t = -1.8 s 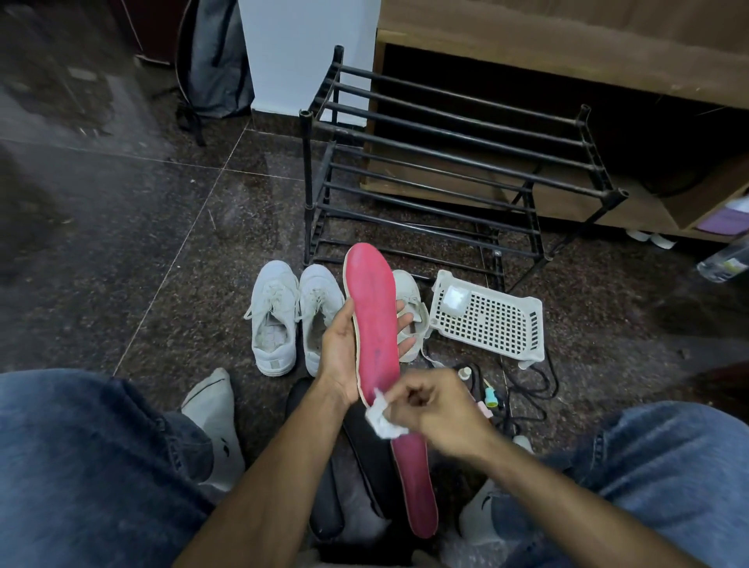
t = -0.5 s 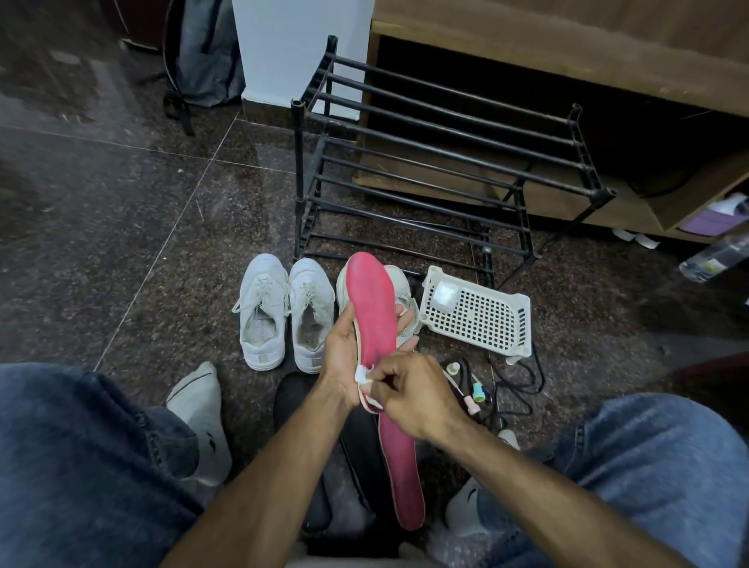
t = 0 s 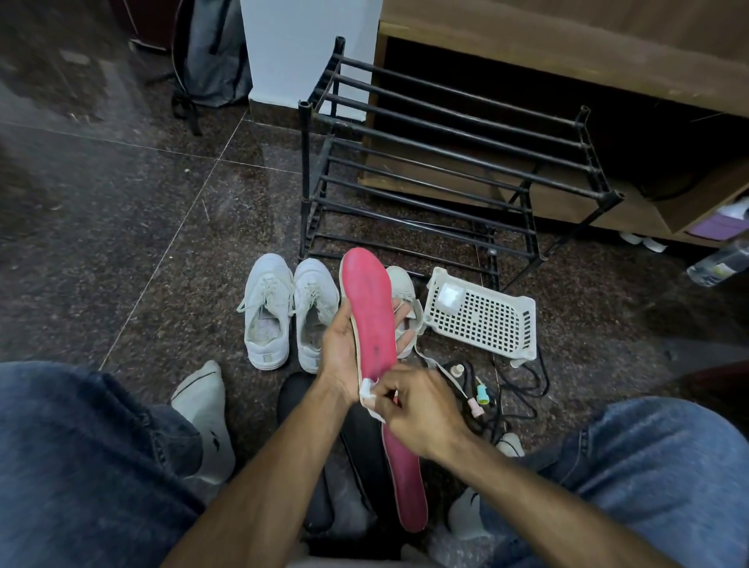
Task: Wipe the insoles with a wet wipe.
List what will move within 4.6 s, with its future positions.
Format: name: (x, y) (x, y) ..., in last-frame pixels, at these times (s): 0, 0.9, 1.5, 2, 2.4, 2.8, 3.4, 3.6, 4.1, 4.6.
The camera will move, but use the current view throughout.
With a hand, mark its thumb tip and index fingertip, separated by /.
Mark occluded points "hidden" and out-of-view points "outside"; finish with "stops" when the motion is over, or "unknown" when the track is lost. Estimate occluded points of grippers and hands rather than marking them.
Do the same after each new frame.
pink insole: (372, 328) (361, 314) (365, 311) (380, 314) (386, 319) (387, 323) (395, 325) (396, 335) (387, 372) (386, 379)
white wet wipe: (369, 392) (383, 357) (372, 344) (386, 315) (386, 344) (377, 374) (383, 362) (389, 312) (374, 377) (382, 355)
left hand: (356, 297)/(397, 303) (362, 303)/(390, 306) (357, 304)/(396, 306) (378, 313)/(411, 318) (383, 312)/(421, 324) (375, 315)/(420, 335) (380, 311)/(416, 327) (386, 317)/(422, 328) (372, 316)/(411, 334) (372, 318)/(417, 339)
right hand: (367, 399)/(372, 402) (381, 353)/(381, 353) (375, 348)/(371, 344) (391, 314)/(385, 316) (394, 344)/(386, 346) (386, 376)/(373, 380) (384, 357)/(375, 359) (399, 310)/(388, 310) (375, 375)/(371, 376) (389, 356)/(381, 361)

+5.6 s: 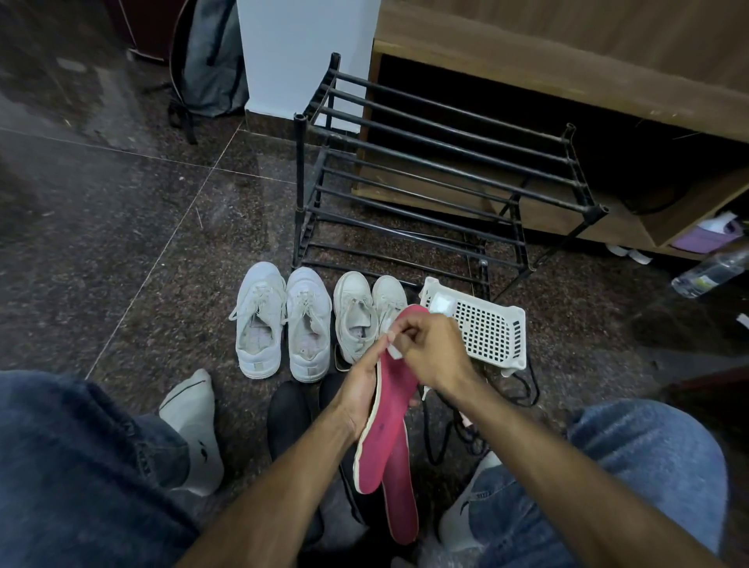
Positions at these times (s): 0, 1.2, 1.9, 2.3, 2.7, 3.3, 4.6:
white wet wipe: (394, 349) (397, 330) (403, 326) (409, 318) (410, 321) (415, 312) (410, 332)
right hand: (395, 333)/(388, 338) (404, 319)/(395, 317) (406, 318)/(400, 318) (414, 307)/(410, 309) (414, 314)/(408, 306) (422, 305)/(412, 302) (414, 321)/(411, 318)

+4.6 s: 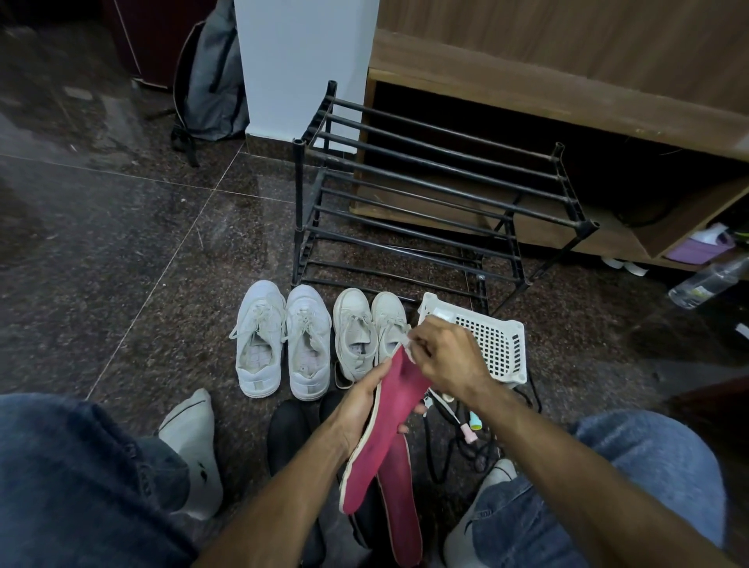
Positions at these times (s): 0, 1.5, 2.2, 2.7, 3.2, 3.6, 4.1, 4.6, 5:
pink insole: (387, 422) (388, 403) (377, 385) (378, 382) (383, 388) (390, 389) stops
white wet wipe: (408, 348) (404, 355) (382, 377) (371, 389) (392, 362) (397, 335) (379, 358) stops
left hand: (394, 359)/(425, 376) (377, 343)/(412, 362) (368, 347)/(397, 344) (365, 338)/(395, 354) (374, 342)/(405, 355) (376, 341)/(408, 351) (375, 341)/(412, 354) (369, 341)/(408, 350) (374, 341)/(413, 353)
right hand: (412, 337)/(409, 335) (407, 345)/(407, 353) (385, 368)/(384, 376) (374, 393)/(364, 375) (395, 358)/(389, 354) (400, 328)/(397, 324) (384, 353)/(376, 347) (384, 359)/(373, 352) (385, 358)/(374, 355)

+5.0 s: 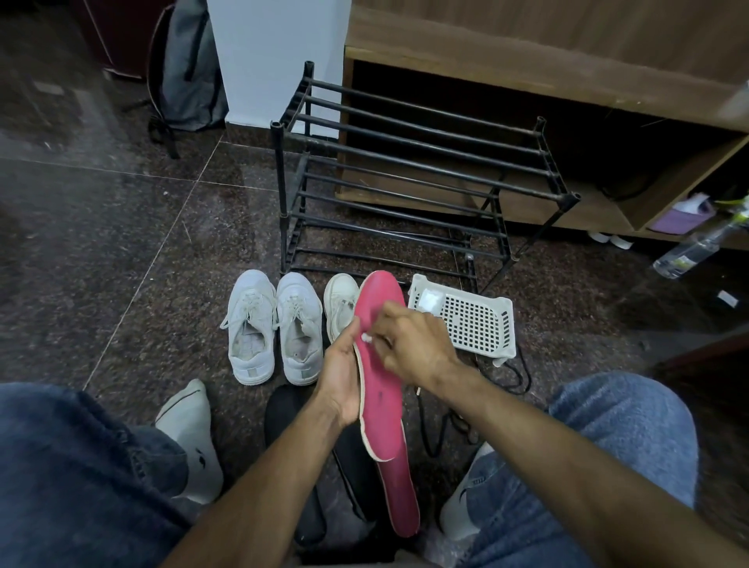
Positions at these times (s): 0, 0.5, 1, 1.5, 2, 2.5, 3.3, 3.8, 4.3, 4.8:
pink insole: (377, 368) (376, 358) (383, 366) (380, 367) (375, 373) (376, 379) (359, 366) (347, 353) (319, 327) (335, 311)
white wet wipe: (367, 338) (383, 320) (386, 298) (392, 293) (391, 300) (389, 305) (354, 346) (344, 374) (355, 387) (344, 362)
left hand: (361, 320)/(400, 329) (358, 316)/(395, 322) (364, 322)/(398, 330) (371, 321)/(400, 331) (378, 329)/(406, 338) (382, 332)/(410, 340) (355, 314)/(385, 322) (331, 309)/(374, 319) (292, 295)/(339, 300) (327, 307)/(370, 314)
right hand: (372, 335)/(362, 332) (386, 316)/(383, 317) (390, 289)/(388, 296) (395, 285)/(393, 288) (388, 288)/(383, 285) (391, 304)/(383, 300) (359, 339)/(354, 345) (349, 366)/(341, 365) (349, 381)/(349, 380) (346, 353)/(337, 352)

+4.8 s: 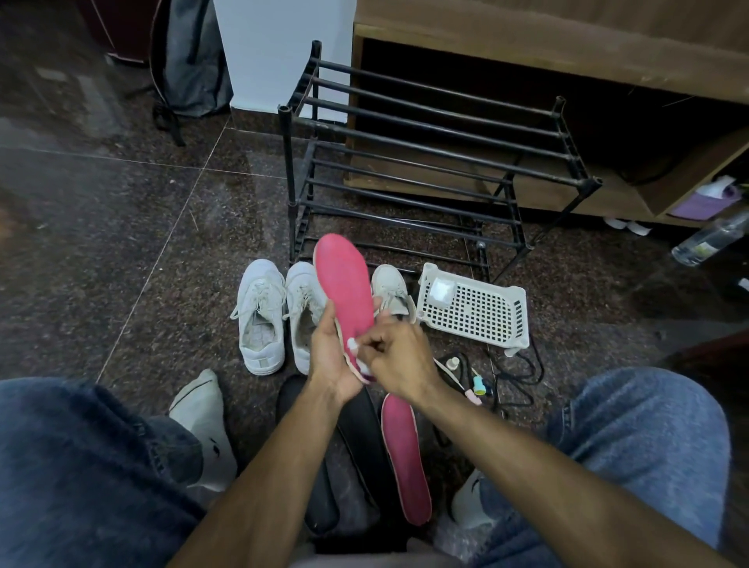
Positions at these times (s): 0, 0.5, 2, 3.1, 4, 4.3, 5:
pink insole: (350, 305) (354, 323) (392, 425) stops
pink insole: (405, 457) (405, 457) (386, 405) (376, 347) (377, 342) (386, 337) (360, 324)
white wet wipe: (357, 355) (367, 394) (460, 403) (375, 348) (371, 373) (379, 345) (369, 353)
left hand: (340, 299)/(384, 306) (341, 317)/(380, 327) (384, 422)/(390, 411) (360, 326)/(400, 338) (365, 323)/(407, 335) (372, 321)/(408, 331) (364, 322)/(397, 327)
right hand: (360, 346)/(350, 345) (360, 381)/(355, 380) (453, 396)/(456, 396) (383, 342)/(379, 325) (376, 370)/(368, 368) (381, 337)/(377, 336) (370, 345)/(368, 347)

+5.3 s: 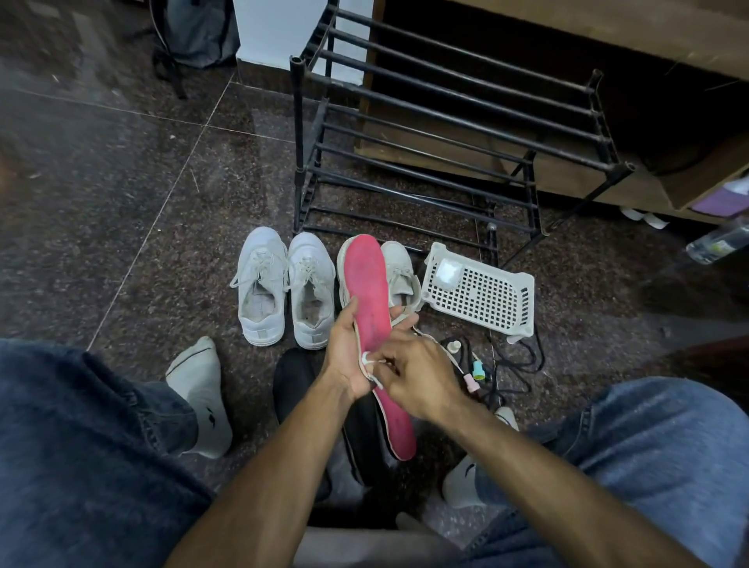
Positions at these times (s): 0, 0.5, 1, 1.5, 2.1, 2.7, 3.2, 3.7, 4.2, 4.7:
pink insole: (370, 308) (374, 310) (372, 306) (375, 307) (369, 298) (365, 305) (378, 301) (383, 300) (381, 303) (376, 286)
white wet wipe: (370, 367) (373, 369) (370, 356) (376, 342) (381, 337) (375, 367) (367, 363) (368, 365) (374, 356) (381, 327)
left hand: (360, 299)/(402, 315) (361, 303)/(402, 319) (360, 302)/(401, 319) (364, 305)/(405, 318) (360, 296)/(400, 306) (355, 301)/(398, 310) (363, 300)/(407, 307) (368, 302)/(408, 312) (370, 306)/(410, 309) (364, 297)/(402, 298)
right hand: (371, 364)/(363, 359) (374, 365)/(364, 361) (372, 353)/(361, 351) (370, 337)/(361, 336) (383, 327)/(378, 327) (375, 363)/(370, 366) (371, 360)/(365, 364) (372, 362)/(366, 368) (377, 357)/(368, 355) (381, 321)/(378, 323)

